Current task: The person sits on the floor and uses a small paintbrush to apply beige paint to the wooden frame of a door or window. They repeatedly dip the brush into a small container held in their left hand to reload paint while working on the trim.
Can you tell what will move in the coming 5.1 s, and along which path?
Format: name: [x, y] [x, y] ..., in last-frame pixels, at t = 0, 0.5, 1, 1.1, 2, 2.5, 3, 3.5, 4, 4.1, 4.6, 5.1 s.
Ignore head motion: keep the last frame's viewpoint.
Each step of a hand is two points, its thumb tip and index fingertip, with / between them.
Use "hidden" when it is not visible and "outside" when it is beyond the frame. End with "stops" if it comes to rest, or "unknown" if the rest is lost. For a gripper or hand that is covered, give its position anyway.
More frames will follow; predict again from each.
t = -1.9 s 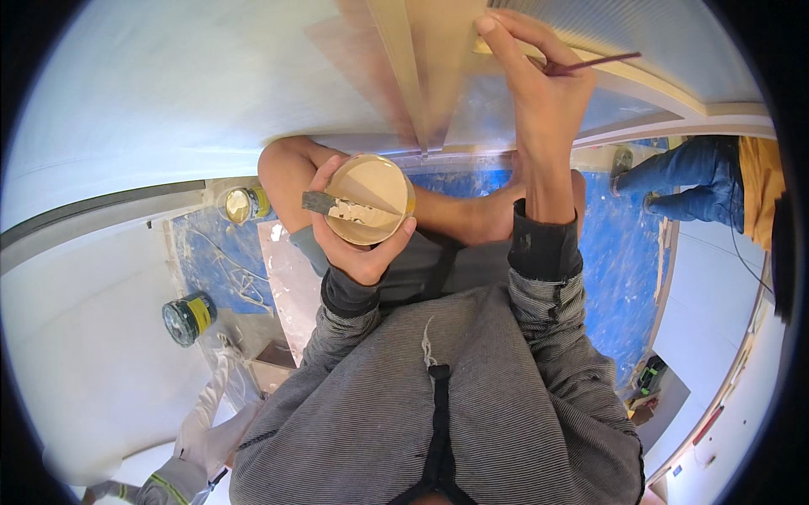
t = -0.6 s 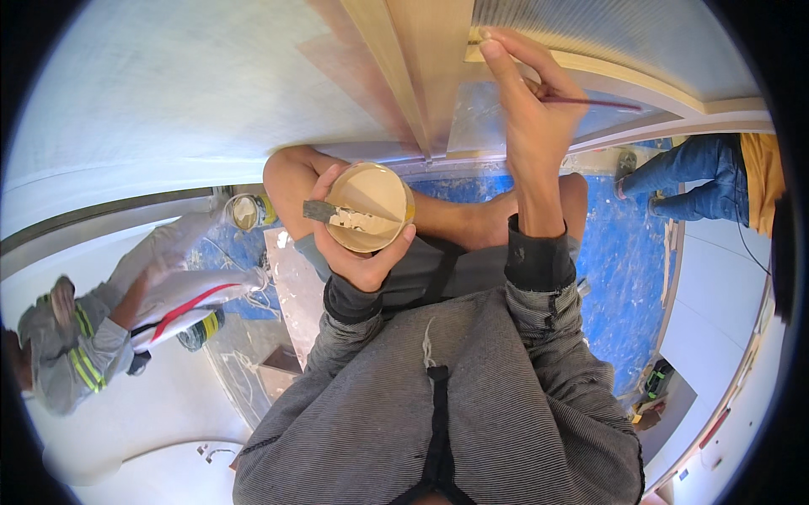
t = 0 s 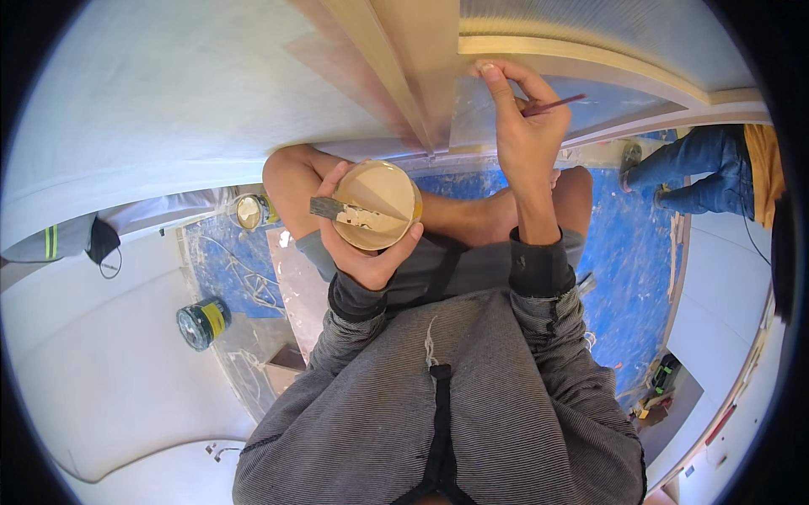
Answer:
thin maroon-handled paintbrush: [538, 107] [517, 91] [535, 85] [539, 82] [548, 86] [549, 78] [555, 83] [554, 81] [554, 91] [546, 87] [545, 113] [420, 131]
right hand: [482, 68]/[484, 61] [453, 59]/[458, 48] [460, 55]/[462, 47] [460, 51]/[462, 43] [466, 52]/[470, 44] [460, 42]/[466, 33] [475, 42]/[479, 32] [471, 42]/[481, 30] [496, 40]/[496, 33] [483, 39]/[488, 28] [511, 56]/[502, 66] [416, 90]/[438, 24]

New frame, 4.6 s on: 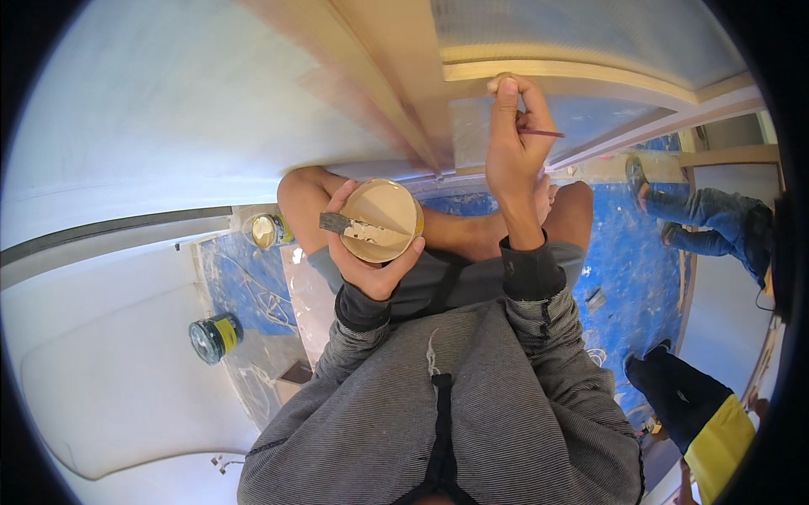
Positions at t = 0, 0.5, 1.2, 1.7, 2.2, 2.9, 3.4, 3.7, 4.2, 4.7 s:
thin maroon-handled paintbrush: [531, 131] [416, 153] [450, 123] [442, 143] [486, 114] [510, 112] [518, 108] [518, 106] [536, 108] [533, 106]
right hand: [497, 80]/[490, 90] [413, 116]/[429, 55] [429, 89]/[439, 76] [445, 96]/[446, 93] [433, 87]/[427, 96] [447, 85]/[438, 93] [457, 80]/[445, 89] [460, 78]/[449, 88] [480, 87]/[467, 87] [475, 78]/[465, 88]

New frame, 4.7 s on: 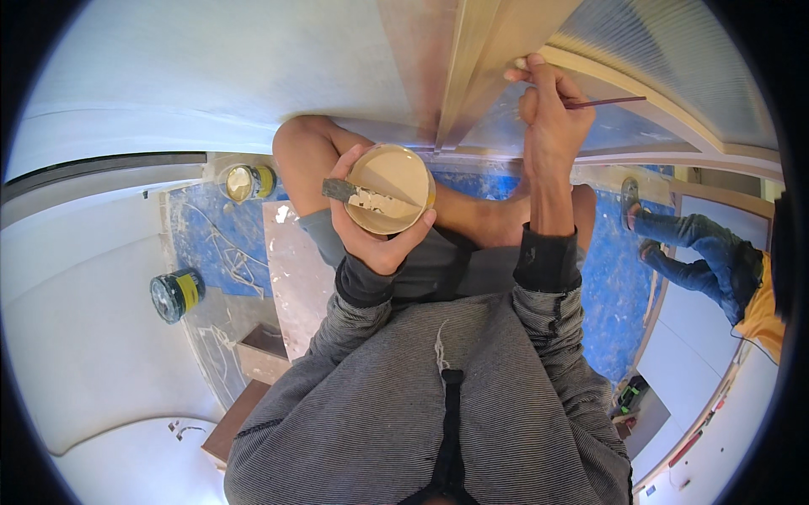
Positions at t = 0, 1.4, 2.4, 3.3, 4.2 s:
small can of beige paint with a putty knife: [388, 189] [390, 187] [397, 189] [456, 201] [531, 206]
thin maroon-handled paintbrush: [588, 104] [584, 100] [571, 121] [628, 202] [636, 196]
left hand: [430, 214]/[360, 149] [432, 212]/[361, 146] [434, 217]/[360, 140] [501, 248]/[434, 132] [549, 248]/[525, 131]
right hand: [535, 57]/[519, 64] [528, 54]/[513, 60] [528, 97]/[520, 107] [696, 176]/[612, 183] [571, 194]/[576, 186]

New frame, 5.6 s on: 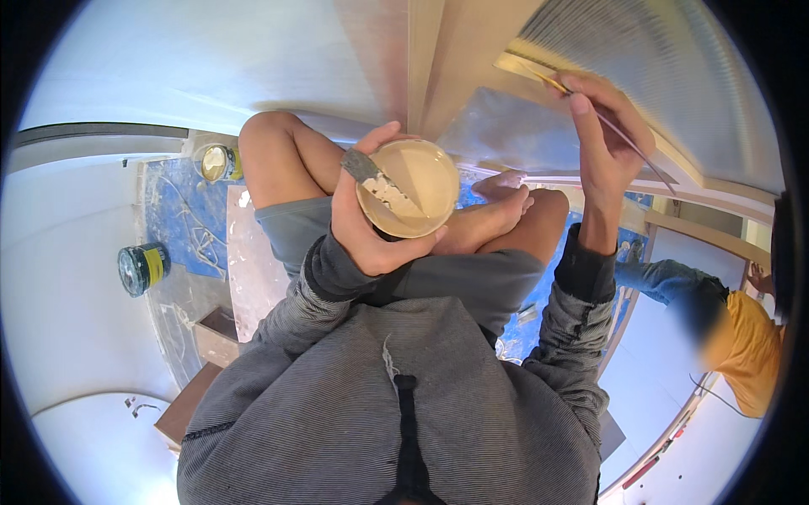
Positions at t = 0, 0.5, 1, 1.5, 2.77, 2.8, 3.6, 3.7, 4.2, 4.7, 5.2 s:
small can of beige paint with a putty knife: [407, 188] [401, 189] [399, 190] [395, 191] [394, 192] [393, 192] [394, 194] [395, 194] [392, 193] [395, 193] [419, 200]
thin maroon-handled paintbrush: [607, 122] [584, 97] [584, 97] [585, 97] [593, 105] [593, 104] [594, 103] [594, 100] [588, 98] [594, 142] [534, 194]
left hand: [442, 230]/[395, 127] [433, 228]/[389, 129] [430, 230]/[384, 128] [426, 228]/[381, 131] [425, 233]/[379, 133] [425, 233]/[379, 132] [426, 232]/[379, 134] [426, 234]/[380, 134] [422, 233]/[377, 133] [429, 234]/[382, 133] [445, 245]/[408, 133]
right hand: [571, 98]/[568, 78] [554, 81]/[548, 60] [554, 79]/[546, 59] [543, 78]/[539, 64] [545, 77]/[541, 61] [545, 77]/[540, 62] [553, 81]/[553, 59] [552, 79]/[551, 58] [550, 80]/[548, 60] [533, 125]/[530, 111] [462, 202]/[475, 194]

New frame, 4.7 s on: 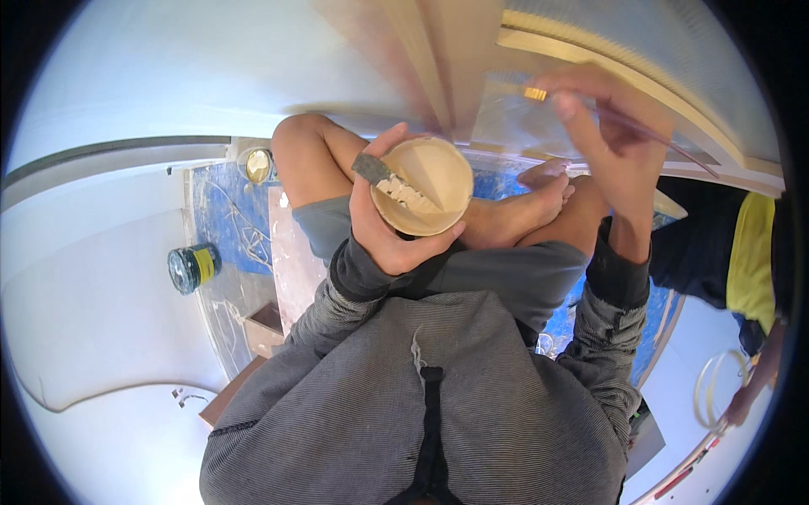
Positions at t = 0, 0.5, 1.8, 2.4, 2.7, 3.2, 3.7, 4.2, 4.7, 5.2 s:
small can of beige paint with a putty knife: [421, 187] [444, 193] [430, 186] [423, 187] [422, 187] [420, 188] [422, 188] [423, 187] hidden hidden
thin maroon-handled paintbrush: [619, 119] [561, 181] [625, 56] [621, 48] [622, 54] [621, 57] [620, 69] [617, 69] [616, 66] [621, 61]
left hand: [459, 228]/[403, 127] [475, 239]/[427, 125] [466, 227]/[412, 126] [458, 224]/[405, 127] unknown
right hand: [552, 105]/[546, 90] [486, 193]/[499, 184] [576, 38]/[568, 12] [577, 31]/[566, 8] [567, 35]/[562, 21] [558, 38]/[552, 25] [562, 50]/[555, 29] [563, 54]/[553, 36] [565, 51]/[554, 34] [567, 45]/[558, 25]

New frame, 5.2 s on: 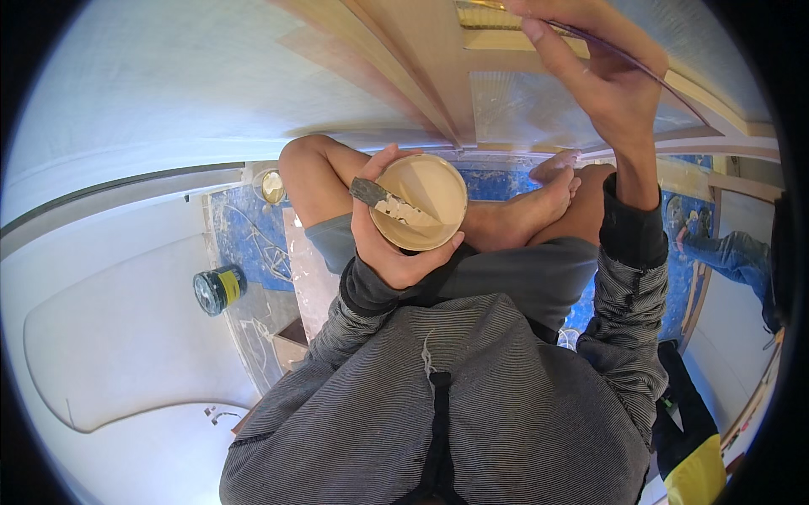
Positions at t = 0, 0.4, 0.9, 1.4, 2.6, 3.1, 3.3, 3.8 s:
thin maroon-handled paintbrush: [594, 40] [593, 42] [586, 58] [594, 73] [521, 181] [542, 150] [583, 80] [578, 75]
right hand: [535, 34]/[518, 15] [528, 39]/[512, 23] [527, 56]/[513, 42] [525, 79]/[514, 62] [462, 204]/[452, 187] [512, 166]/[505, 143] [541, 84]/[537, 63] [521, 63]/[516, 46]

